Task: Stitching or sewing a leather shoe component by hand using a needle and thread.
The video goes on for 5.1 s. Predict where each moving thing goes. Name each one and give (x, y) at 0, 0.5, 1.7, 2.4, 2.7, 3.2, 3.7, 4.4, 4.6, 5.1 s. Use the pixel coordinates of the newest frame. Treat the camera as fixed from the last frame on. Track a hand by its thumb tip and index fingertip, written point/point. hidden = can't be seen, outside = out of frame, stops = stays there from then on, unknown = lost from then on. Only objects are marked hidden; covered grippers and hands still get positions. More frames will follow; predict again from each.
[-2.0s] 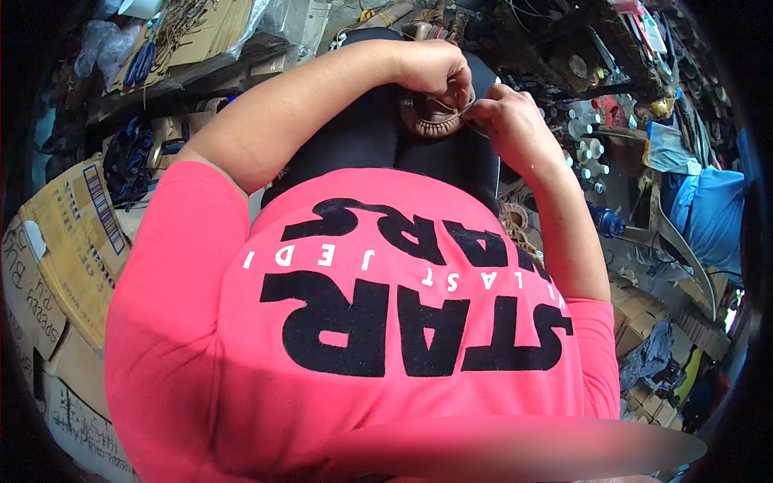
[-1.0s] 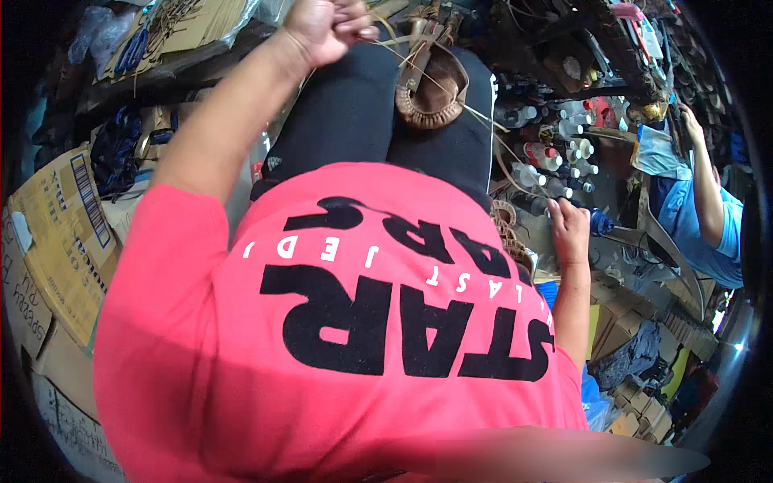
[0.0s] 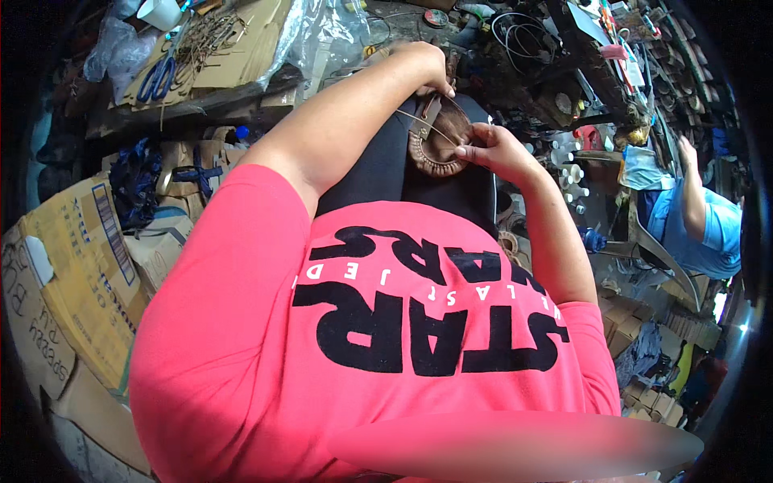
brown leather shoe upper: (440, 135) (433, 90) (463, 116) (454, 136) (450, 137) (448, 138) (456, 140) (466, 121) stops
tan sewing thread with needles: (442, 135) (424, 121) (472, 147) (473, 144) (471, 143) (472, 145) (481, 149) (473, 147) stops
left hand: (444, 95)/(424, 78) (401, 55)/(383, 50) (445, 173)/(447, 159) (474, 134)/(475, 129) (471, 134)/(476, 133) (467, 135)/(474, 133) (470, 144)/(485, 142) (431, 133)/(441, 131) (440, 126)/(448, 122) (444, 128)/(460, 128)
right hand: (456, 150)/(454, 142) (460, 140)/(460, 145) (478, 154)/(487, 166) (495, 160)/(490, 150) (490, 158)/(488, 147) (489, 155)/(485, 144) (496, 161)/(491, 150) (494, 170)/(485, 152) (500, 173)/(483, 151) (502, 167)/(481, 148)

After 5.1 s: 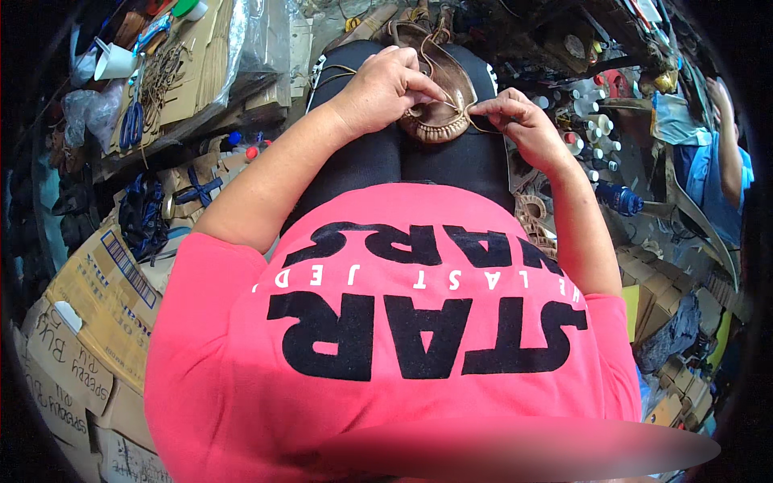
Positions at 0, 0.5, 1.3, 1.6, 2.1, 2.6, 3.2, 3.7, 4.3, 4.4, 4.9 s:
brown leather shoe upper: (441, 89) (441, 90) (440, 88) (442, 82) (446, 89) (443, 78) (422, 87) stops
tan sewing thread with needles: (463, 112) (462, 113) (456, 110) (457, 109) (460, 110) (470, 112) (448, 102) (443, 99) (411, 106) (412, 101) (447, 105)
left hand: (423, 97)/(441, 94) (422, 98)/(440, 96) (426, 107)/(438, 99) (442, 109)/(446, 103) (427, 104)/(428, 99) (442, 108)/(443, 103) (365, 87)/(370, 84) (397, 101)/(397, 94) (293, 106)/(297, 103) (277, 94)/(281, 93) (272, 103)/(271, 88)
right hand: (505, 130)/(473, 112) (492, 124)/(473, 112) (476, 132)/(466, 112) (467, 120)/(462, 107) (484, 120)/(487, 116) (526, 98)/(530, 95) (537, 143)/(534, 140) (535, 54)/(520, 52) (451, 98)/(460, 88) (457, 84)/(459, 80) (551, 155)/(547, 144)

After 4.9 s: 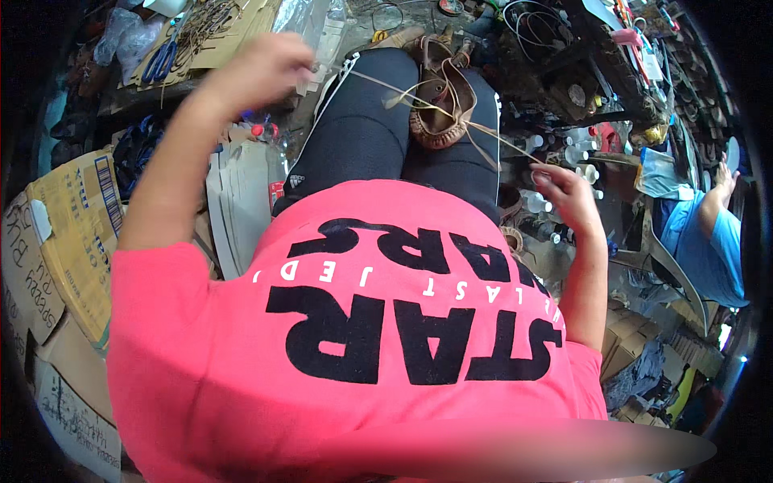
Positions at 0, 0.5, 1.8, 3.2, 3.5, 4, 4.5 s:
brown leather shoe upper: (441, 99) (441, 99) (436, 121) (438, 99) (440, 100) (453, 88) (446, 86)
tan sewing thread with needles: (457, 118) (448, 118) (460, 130) (462, 120) (437, 102) (438, 115) (428, 111)
left hand: (303, 77)/(306, 63) (352, 61)/(371, 39) (445, 125)/(463, 123) outside/(322, 10) (435, 56)/(404, 40) (412, 48)/(400, 36) (420, 67)/(407, 52)
right hand: (539, 183)/(536, 174) (522, 210)/(513, 196) (487, 136)/(468, 131) (598, 189)/(596, 179) (469, 110)/(472, 95) (463, 126)/(476, 144) (457, 121)/(463, 137)

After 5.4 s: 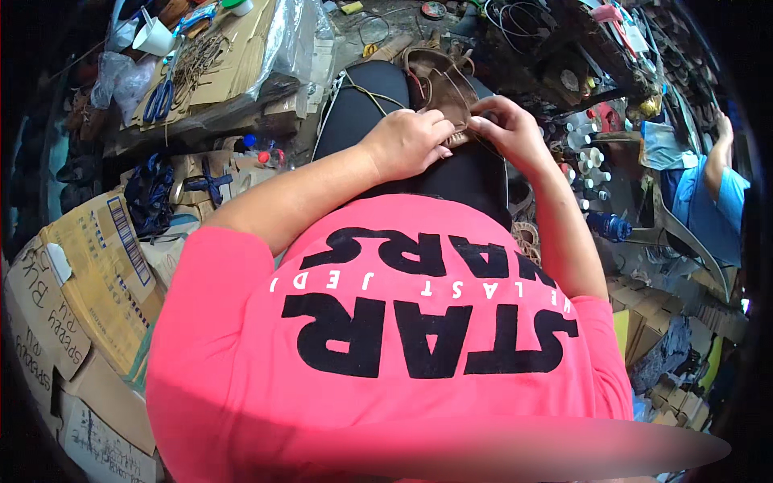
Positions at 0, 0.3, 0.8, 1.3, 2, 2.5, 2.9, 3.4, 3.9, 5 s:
brown leather shoe upper: (443, 94) (444, 98) (448, 95) (447, 103) (443, 127) (443, 128) (443, 127) (442, 129) (439, 104) (442, 108)
tan sewing thread with needles: (464, 127) (471, 134) (481, 134) (477, 143) (474, 132) (474, 132) (471, 131) (468, 129) (456, 128) (460, 128)
left hand: (447, 154)/(448, 135) (444, 158)/(447, 138) (448, 155)/(448, 138) (439, 160)/(440, 143) (465, 115)/(470, 110) (464, 118)/(473, 118) (465, 120)/(473, 120) (454, 126)/(467, 122) (408, 127)/(427, 122) (439, 120)/(452, 118)
right hand: (470, 119)/(477, 121) (479, 140)/(494, 147) (489, 139)/(505, 151) (492, 155)/(515, 168) (508, 145)/(493, 131) (504, 143)/(490, 131) (499, 140)/(484, 129) (480, 135)/(473, 127) (484, 152)/(467, 133) (487, 140)/(467, 128)

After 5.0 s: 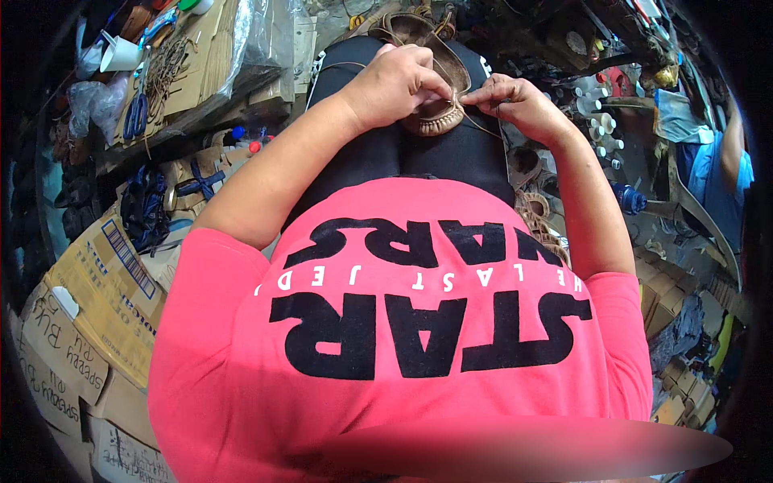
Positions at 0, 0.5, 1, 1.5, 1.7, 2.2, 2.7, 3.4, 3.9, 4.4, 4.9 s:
brown leather shoe upper: (435, 80) (434, 71) (438, 76) (436, 67) (427, 69) (429, 76) (429, 76) (430, 96) (429, 95) (429, 104) (431, 102)
left hand: (432, 94)/(446, 92) (433, 101)/(436, 95) (421, 99)/(422, 96) (440, 99)/(442, 95) (432, 101)/(432, 98) (328, 60)/(326, 66) (209, 71)/(209, 60) (446, 88)/(451, 74) (445, 98)/(456, 91) (437, 107)/(456, 101) (446, 100)/(456, 93)
right hand: (489, 112)/(465, 100) (466, 106)/(459, 95) (485, 112)/(490, 106) (518, 70)/(520, 65) (485, 106)/(483, 100) (551, 87)/(544, 86) (549, 140)/(544, 129) (491, 95)/(483, 85) (477, 110)/(471, 101) (486, 106)/(470, 109) (490, 113)/(477, 103)

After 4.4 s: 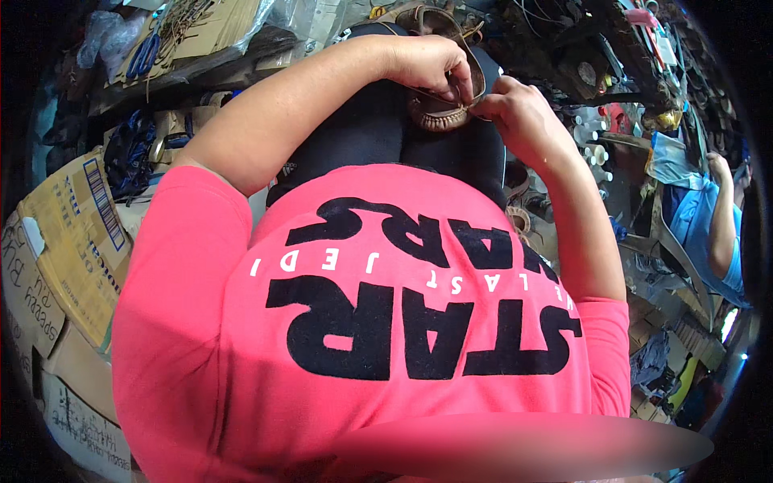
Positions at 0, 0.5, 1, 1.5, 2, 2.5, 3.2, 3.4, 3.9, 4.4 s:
brown leather shoe upper: (441, 99) (443, 97) (440, 97) (441, 74) (441, 74) (441, 77) (443, 53) (459, 63) (444, 59) (441, 93)
tan sewing thread with needles: (465, 107) (469, 105) (466, 104) (465, 100) (473, 97) (440, 73) (424, 85) (438, 88) (467, 105) (473, 95)
left hand: (448, 104)/(466, 103) (457, 99)/(468, 94) (455, 105)/(465, 98) (308, 35)/(302, 48) outside/(325, 2) (437, 36)/(405, 17) (397, 4)/outside (415, 29)/(408, 16) (443, 123)/(436, 102) (468, 88)/(475, 82)
right hand: (495, 112)/(479, 112) (498, 119)/(487, 107) (473, 116)/(475, 107) (653, 175)/(641, 149) (552, 185)/(543, 189) (474, 85)/(480, 61) (461, 108)/(468, 120) (463, 103)/(476, 117) (551, 83)/(541, 78) (470, 109)/(481, 108)

